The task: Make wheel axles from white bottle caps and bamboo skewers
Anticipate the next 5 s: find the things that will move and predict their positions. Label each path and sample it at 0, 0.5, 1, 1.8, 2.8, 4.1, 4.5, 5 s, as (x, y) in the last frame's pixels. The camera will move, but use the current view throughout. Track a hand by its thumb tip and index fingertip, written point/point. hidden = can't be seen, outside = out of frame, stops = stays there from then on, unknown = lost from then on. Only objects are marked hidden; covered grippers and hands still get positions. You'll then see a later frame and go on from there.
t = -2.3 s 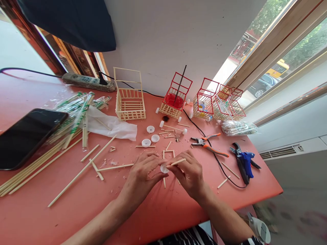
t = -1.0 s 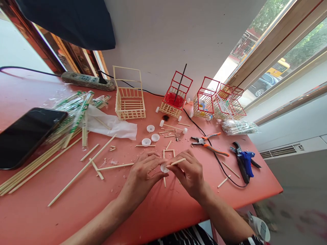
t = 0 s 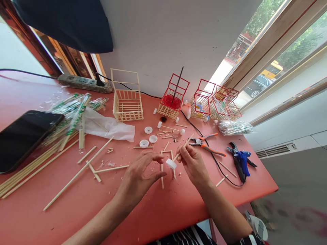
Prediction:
white bottle cap: (171, 164) (169, 160) (166, 162) (164, 163) (163, 164) stops
short bamboo skewer: (183, 149) (182, 147) (179, 149) (181, 152) (179, 158) (176, 163) stops
left hand: (164, 168)/(163, 159) (161, 164)/(161, 163) (162, 165)/(161, 165) (165, 170)/(163, 151) (164, 168)/(164, 152) (163, 168)/(165, 158) (162, 168)/(164, 160) (163, 168)/(164, 162)
right hand: (180, 147)/(176, 154) (180, 146)/(176, 151) (178, 147)/(174, 153) (174, 154)/(170, 159) (171, 160)/(166, 162) (168, 163)/(164, 166) stops

